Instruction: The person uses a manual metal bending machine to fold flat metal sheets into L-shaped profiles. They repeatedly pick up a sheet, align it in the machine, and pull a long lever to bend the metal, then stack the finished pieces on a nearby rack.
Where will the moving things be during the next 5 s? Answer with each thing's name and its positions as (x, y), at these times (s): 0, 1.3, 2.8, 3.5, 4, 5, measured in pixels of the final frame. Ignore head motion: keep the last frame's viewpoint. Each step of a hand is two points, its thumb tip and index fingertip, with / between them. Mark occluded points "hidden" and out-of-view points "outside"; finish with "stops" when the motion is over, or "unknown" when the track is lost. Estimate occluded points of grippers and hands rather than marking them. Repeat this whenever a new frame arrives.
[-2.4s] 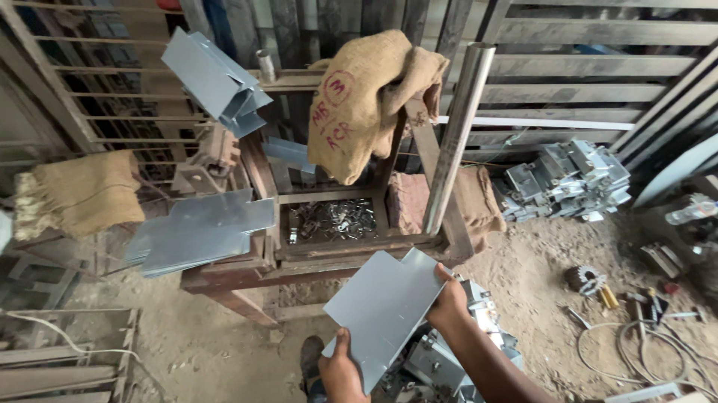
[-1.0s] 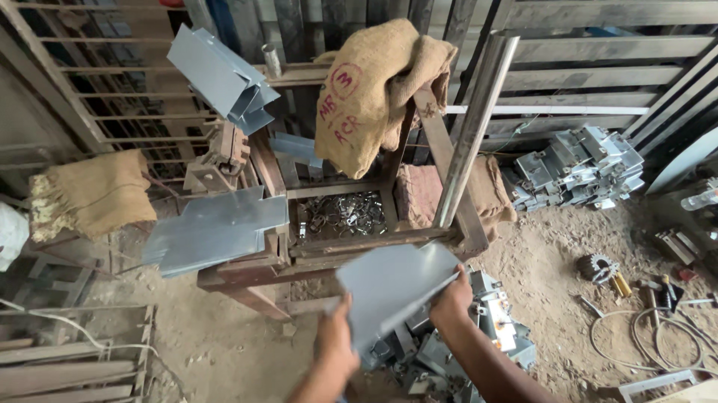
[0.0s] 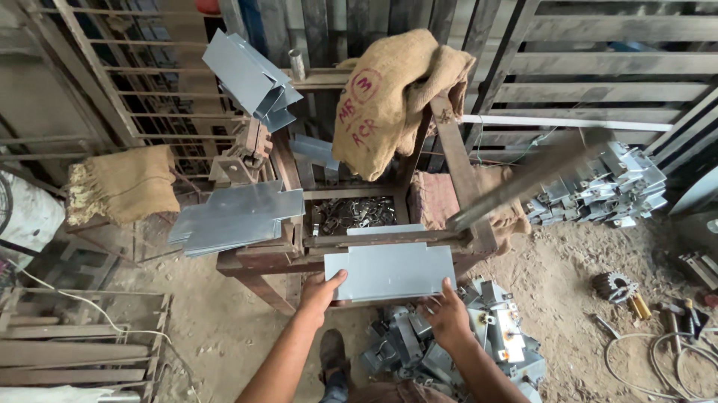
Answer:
long steel pipe lever: (532, 179) (532, 179) (532, 179) (532, 179) (532, 179) (539, 368)
left hand: (344, 272)/(347, 273) (345, 269)/(346, 264) (344, 269)/(346, 265) (344, 269)/(345, 263) (349, 262)/(348, 258) (423, 285)/(416, 278)
right hand: (450, 280)/(434, 285) (439, 253)/(432, 261) (438, 254)/(432, 261) (437, 254)/(430, 262) (527, 241)/(516, 244) (579, 390)/(565, 394)

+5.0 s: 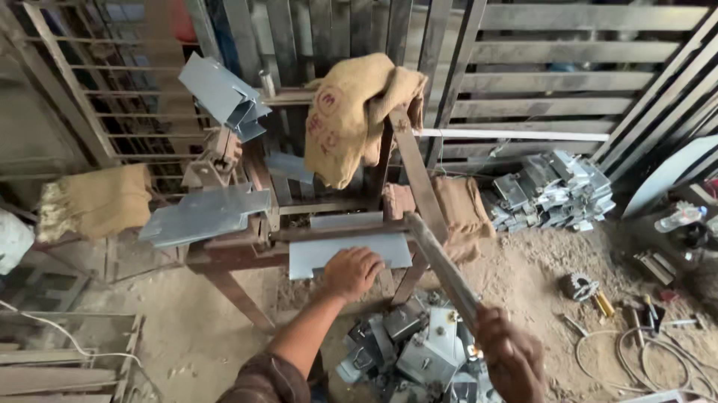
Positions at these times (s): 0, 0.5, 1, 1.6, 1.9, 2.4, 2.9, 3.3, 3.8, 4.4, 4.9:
notched grey metal sheet: (348, 246) (343, 235) (342, 240) (342, 241) (344, 239) (346, 237) (349, 224) (353, 216) (361, 287) (352, 236) (353, 229)
long steel pipe lever: (451, 282) (435, 251) (425, 267) (424, 286) (429, 294) (457, 274) (426, 125) stops
left hand: (381, 258)/(375, 254) (377, 255)/(371, 252) (374, 252)/(370, 249) (375, 250)/(369, 248) (375, 252)/(370, 247) (381, 249)/(382, 219) (387, 212)/(374, 192) (388, 212)/(375, 188) (362, 286)/(376, 255) (340, 272)/(340, 224) (333, 268)/(351, 267)
right hand: (496, 313)/(486, 319) (433, 318)/(420, 304) (431, 346)/(414, 337) (427, 349)/(427, 318) (430, 358)/(449, 323) (520, 306)/(486, 302) (441, 195)/(450, 181) (392, 227)/(413, 219) (399, 311)/(399, 310) (364, 288)/(347, 264) (348, 295)/(341, 271)

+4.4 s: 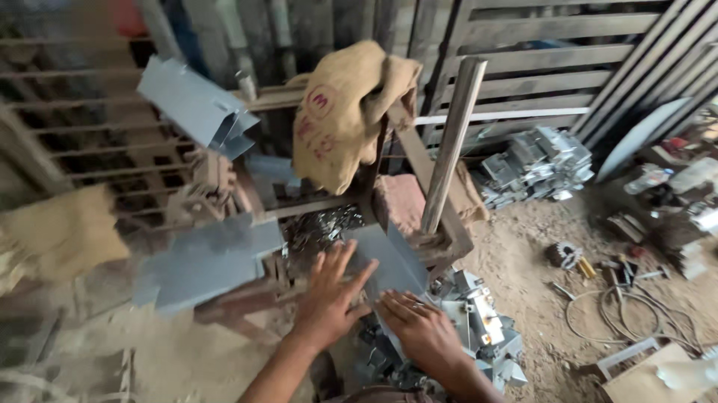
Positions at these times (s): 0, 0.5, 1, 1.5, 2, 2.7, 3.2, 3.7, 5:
notched grey metal sheet: (384, 269) (379, 256) (374, 260) (373, 264) (393, 264) (417, 276) (409, 299) (398, 253) (375, 225)
left hand: (377, 311)/(372, 260) (363, 301)/(378, 294) (366, 300)/(371, 296) (363, 303)/(370, 300) (401, 309)/(402, 301) (382, 271)/(411, 252) (399, 317)/(413, 272) (397, 269)/(392, 238) (379, 242)/(369, 202)
right hand: (404, 323)/(382, 299) (385, 330)/(373, 305) (463, 389)/(461, 370) outside/(468, 370) (444, 366)/(452, 321) (449, 318)/(436, 306) (461, 314)/(455, 298) (429, 271)/(460, 242) (352, 266)/(405, 218)

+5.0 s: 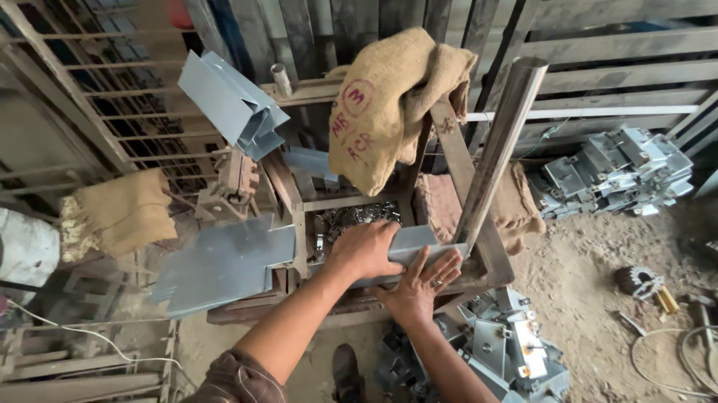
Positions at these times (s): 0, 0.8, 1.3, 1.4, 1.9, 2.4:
notched grey metal sheet: (398, 253) (408, 273) (413, 270) (410, 271) (391, 300) (388, 302)
long steel pipe lever: (498, 154) (498, 154) (497, 174) (504, 176) (514, 384) (482, 344)
left hand: (399, 274)/(394, 228) (413, 284)/(403, 241) (416, 282)/(403, 239) (417, 283)/(405, 241) (406, 323)/(413, 300) (399, 320)/(404, 308)
right hand: (371, 293)/(433, 248) (611, 121)/(548, 99) (540, 107)/(537, 90) (570, 104)/(521, 107) outside/(528, 389) outside/(516, 390)

